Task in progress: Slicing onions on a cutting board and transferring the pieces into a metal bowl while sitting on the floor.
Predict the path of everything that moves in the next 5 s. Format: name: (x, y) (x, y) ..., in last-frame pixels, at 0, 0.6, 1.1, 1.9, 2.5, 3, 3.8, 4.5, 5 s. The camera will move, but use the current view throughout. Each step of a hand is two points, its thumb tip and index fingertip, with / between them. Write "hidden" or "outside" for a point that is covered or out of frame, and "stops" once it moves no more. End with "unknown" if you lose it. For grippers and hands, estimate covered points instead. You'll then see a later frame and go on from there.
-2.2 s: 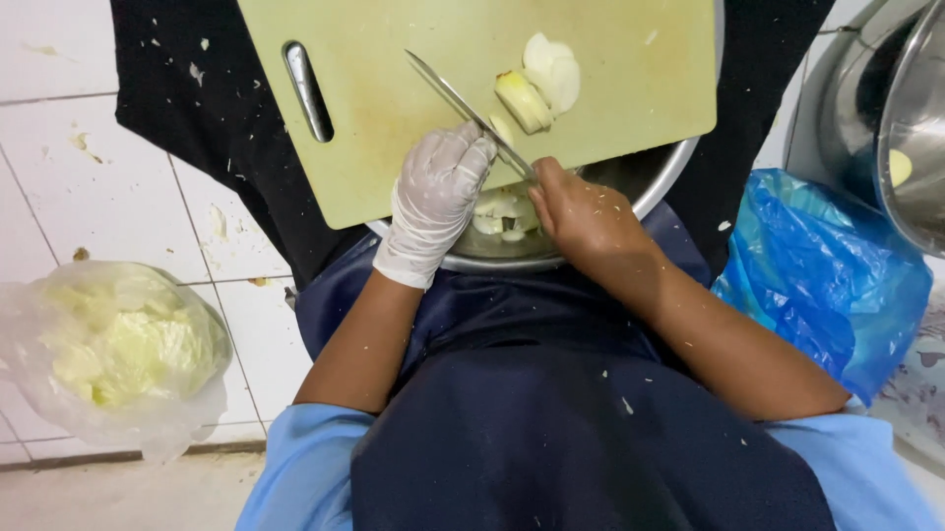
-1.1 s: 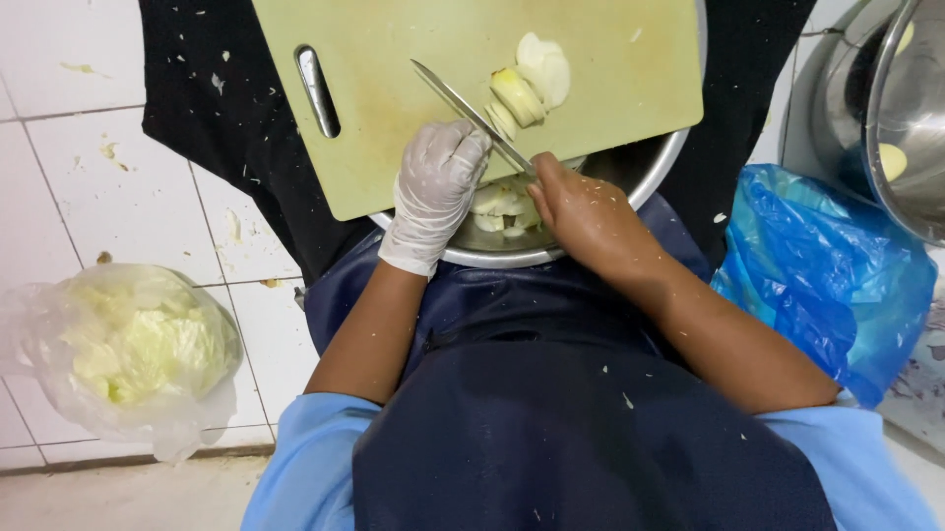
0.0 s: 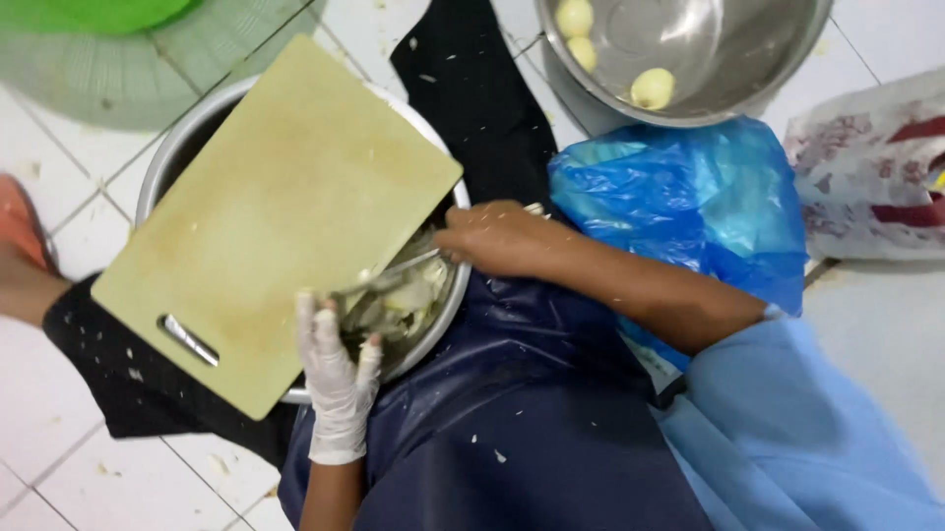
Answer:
kitchen knife: (402, 267) (631, 51) (614, 78) (561, 179) (335, 203) (322, 210) (315, 245) (298, 245) (317, 257)
peeled onion: (651, 89) (651, 89) (660, 115) (510, 181) (292, 263) (307, 248) (301, 242) (309, 239) (310, 249)
left hand: (374, 338)/(328, 310) (415, 302)/(400, 263) unknown
right hand: (456, 255)/(455, 248) (650, 85)/(662, 58) (624, 129)/(638, 101) (510, 171)/(485, 143) (359, 233)/(345, 209) (380, 247)/(371, 224) (388, 272)/(384, 253) (400, 270)/(372, 259) (376, 286)/(367, 263)

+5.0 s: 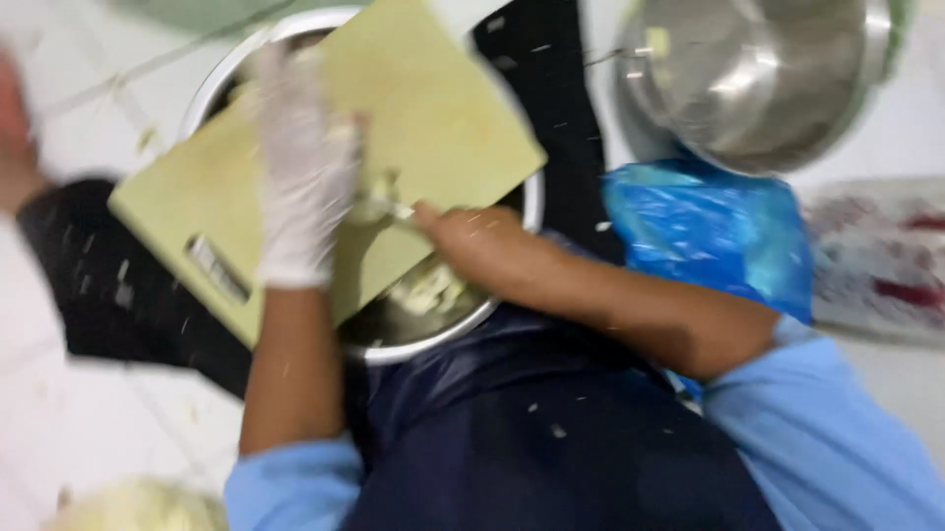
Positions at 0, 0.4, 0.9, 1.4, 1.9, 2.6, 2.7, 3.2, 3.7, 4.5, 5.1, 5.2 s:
kitchen knife: (381, 208) (387, 209) (367, 200) (370, 200) (375, 200) (388, 199) (391, 199) (374, 196) (373, 200) (355, 205) (368, 190) (371, 188)
peeled onion: (372, 202) (372, 202) (348, 215) (330, 218) (310, 226) (343, 229) (356, 224) (355, 222) (358, 226) (360, 230) (361, 216) (351, 214)
left hand: (349, 112)/(307, 52) (358, 181)/(296, 124) (351, 215)/(324, 215) (346, 210)/(329, 221) (329, 221)/(303, 207) (380, 239)/(323, 220) (390, 242)/(333, 206) (368, 245)/(331, 214) (375, 244)/(339, 219) (378, 242)/(351, 218) (374, 235)/(341, 200) (366, 242)/(338, 200)
right hand: (434, 249)/(428, 225) (442, 256)/(438, 235) (422, 237)/(425, 229) (443, 246)/(426, 230) (441, 244)/(431, 234) (444, 238)/(443, 229) (449, 237)/(445, 228) (427, 231)/(416, 213) (431, 241)/(426, 222) (429, 248)/(422, 232) (426, 228)/(427, 209) (428, 229)/(430, 209)

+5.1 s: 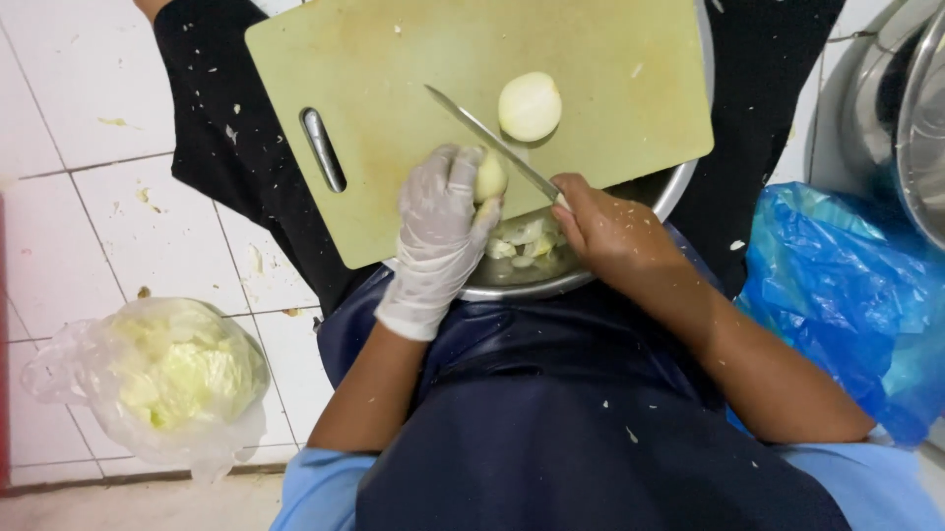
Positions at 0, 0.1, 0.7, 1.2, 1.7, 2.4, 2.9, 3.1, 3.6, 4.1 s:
kitchen knife: (505, 152) (509, 150) (481, 147) (474, 145) (472, 168) (466, 145) (478, 142) (468, 173) stops
left hand: (494, 201)/(476, 156) (485, 206)/(474, 156) (488, 195)/(478, 162) (490, 198)/(478, 168) (492, 198)/(479, 169) (491, 196)/(476, 172) (489, 196)/(474, 173) (490, 196)/(476, 173) stops
right hand: (553, 211)/(558, 190) (555, 213)/(561, 191) (543, 207)/(547, 192) (534, 201)/(539, 188) (545, 213)/(546, 203) (525, 200)/(523, 178) (524, 203)/(531, 189) (536, 231)/(532, 207) (536, 222)/(536, 206) (549, 220)/(532, 204)

